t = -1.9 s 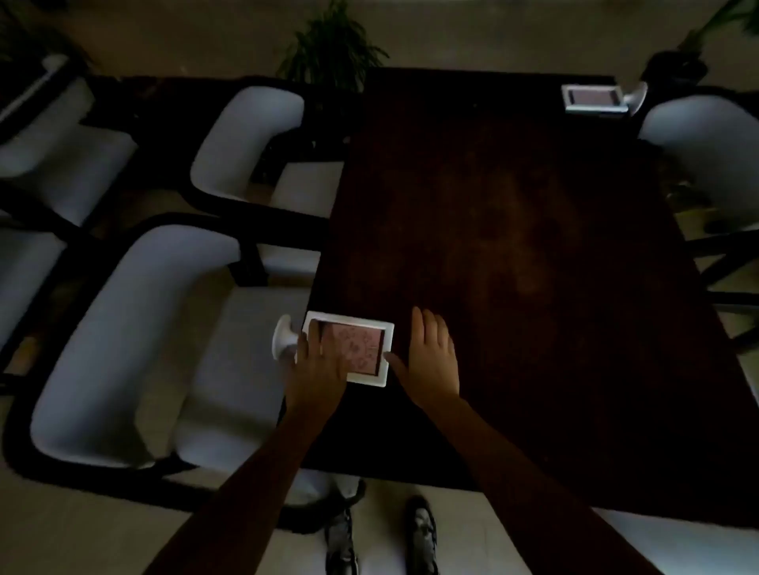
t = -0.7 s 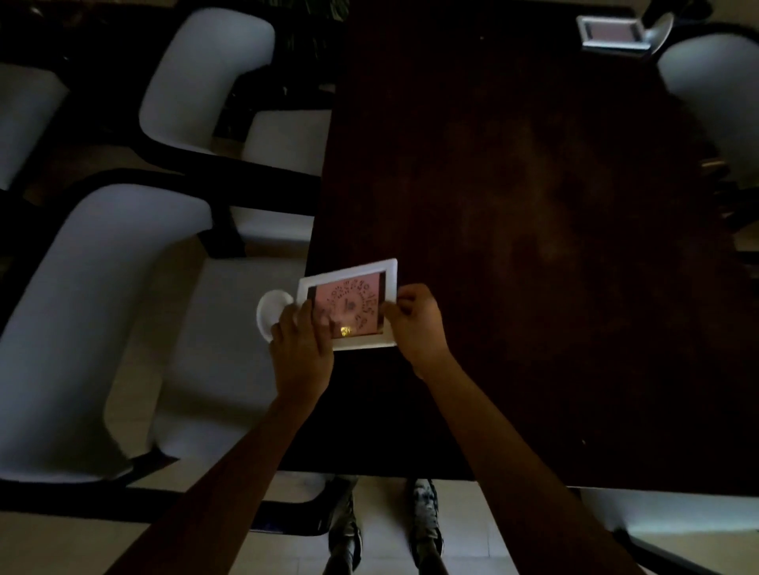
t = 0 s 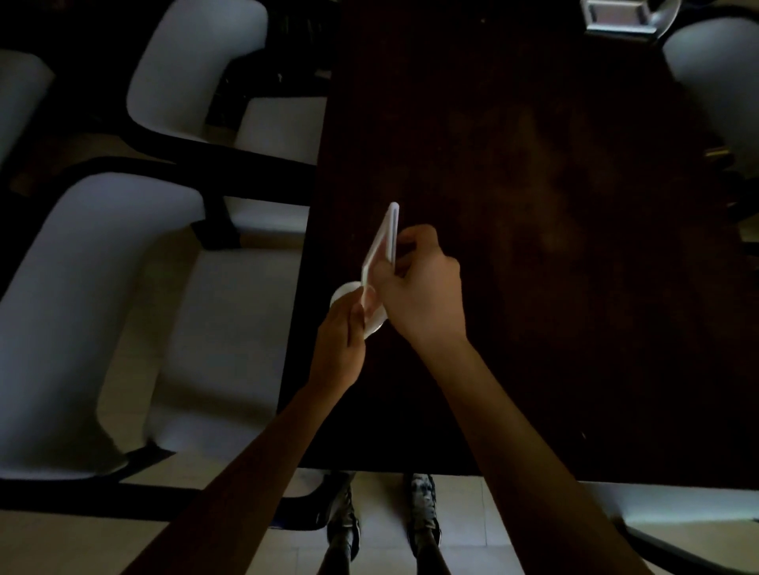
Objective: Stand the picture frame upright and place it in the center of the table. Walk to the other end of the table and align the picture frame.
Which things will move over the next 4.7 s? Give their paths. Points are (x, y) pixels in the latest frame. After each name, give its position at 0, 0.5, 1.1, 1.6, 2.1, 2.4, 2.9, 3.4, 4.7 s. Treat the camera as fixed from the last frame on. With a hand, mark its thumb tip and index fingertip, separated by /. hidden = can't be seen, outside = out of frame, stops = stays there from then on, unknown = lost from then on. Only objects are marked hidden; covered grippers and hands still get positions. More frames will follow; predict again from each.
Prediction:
white pedestal picture frame: (378, 270) (377, 282) (420, 283) (501, 295) (572, 310) (590, 313) (598, 314) (597, 314) outside
left hand: (358, 301)/(366, 296) (363, 329)/(361, 305) (411, 342)/(402, 300) (479, 348)/(475, 311) (534, 363)/(532, 323) (552, 366)/(546, 325) (555, 372)/(546, 330) (555, 368)/(545, 323) outside
right hand: (378, 255)/(394, 233) (398, 285)/(412, 267) (422, 326)/(421, 292) (487, 344)/(491, 304) (545, 353)/(548, 315) (559, 357)/(566, 317) (566, 357)/(570, 316) (562, 356)/(564, 320) outside

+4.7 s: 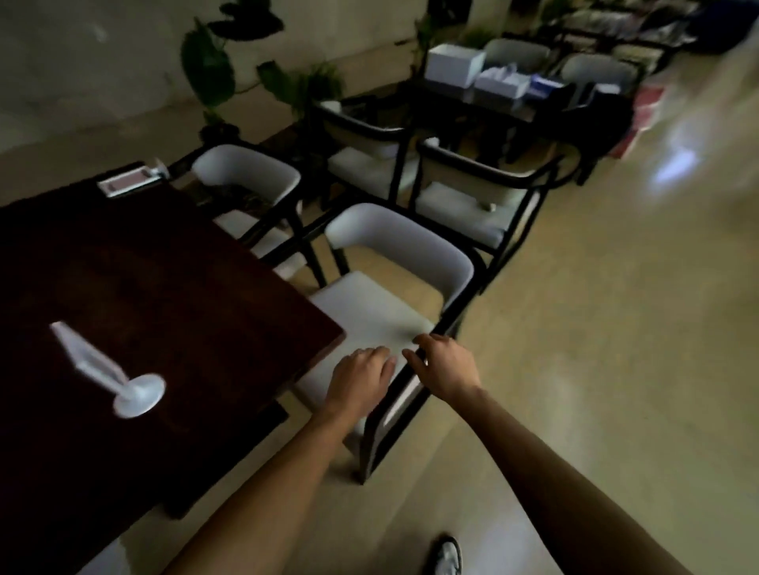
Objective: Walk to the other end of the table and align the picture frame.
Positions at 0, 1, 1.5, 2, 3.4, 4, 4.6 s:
left hand: (392, 354)/(385, 360) (564, 205)/(555, 213) (519, 167)/(511, 180) (465, 139)/(461, 146) (275, 90)/(277, 101) (194, 113)/(202, 121) (150, 153)/(157, 160)
right hand: (404, 348)/(414, 338) (563, 206)/(561, 209) (526, 166)/(526, 173) (472, 131)/(468, 138) (281, 91)/(280, 97) (199, 110)/(203, 117) (143, 143)/(148, 145)

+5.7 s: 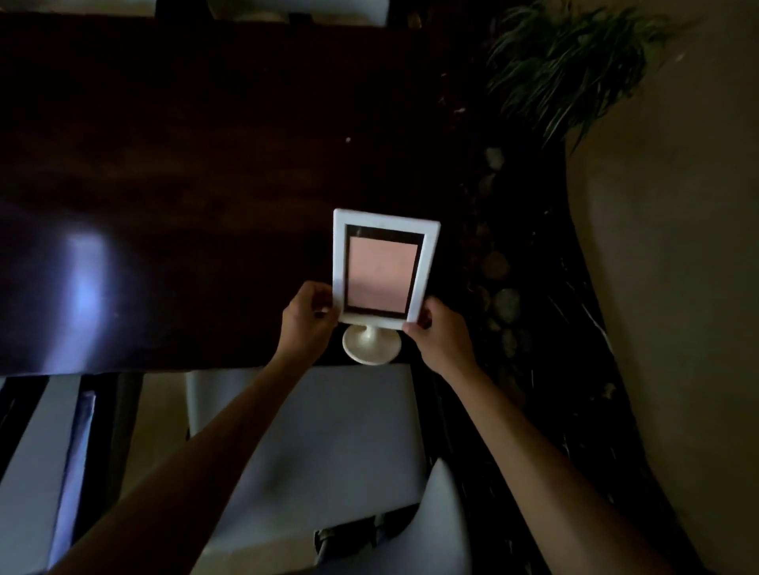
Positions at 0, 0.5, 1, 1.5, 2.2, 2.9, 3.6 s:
white pedestal picture frame: (382, 274) (383, 305) (379, 289) (369, 226) (354, 138) (354, 126) (350, 125)
left hand: (336, 308)/(331, 296) (341, 323)/(335, 314) (369, 356)/(358, 320) (369, 296)/(350, 257) (353, 216)/(337, 182) (352, 208)/(334, 170) (352, 208)/(331, 169)
right hand: (403, 323)/(413, 314) (405, 326)/(415, 317) (377, 352)/(394, 322) (364, 288)/(381, 253) (350, 202)/(364, 177) (348, 195)/(361, 168) (348, 197)/(364, 164)

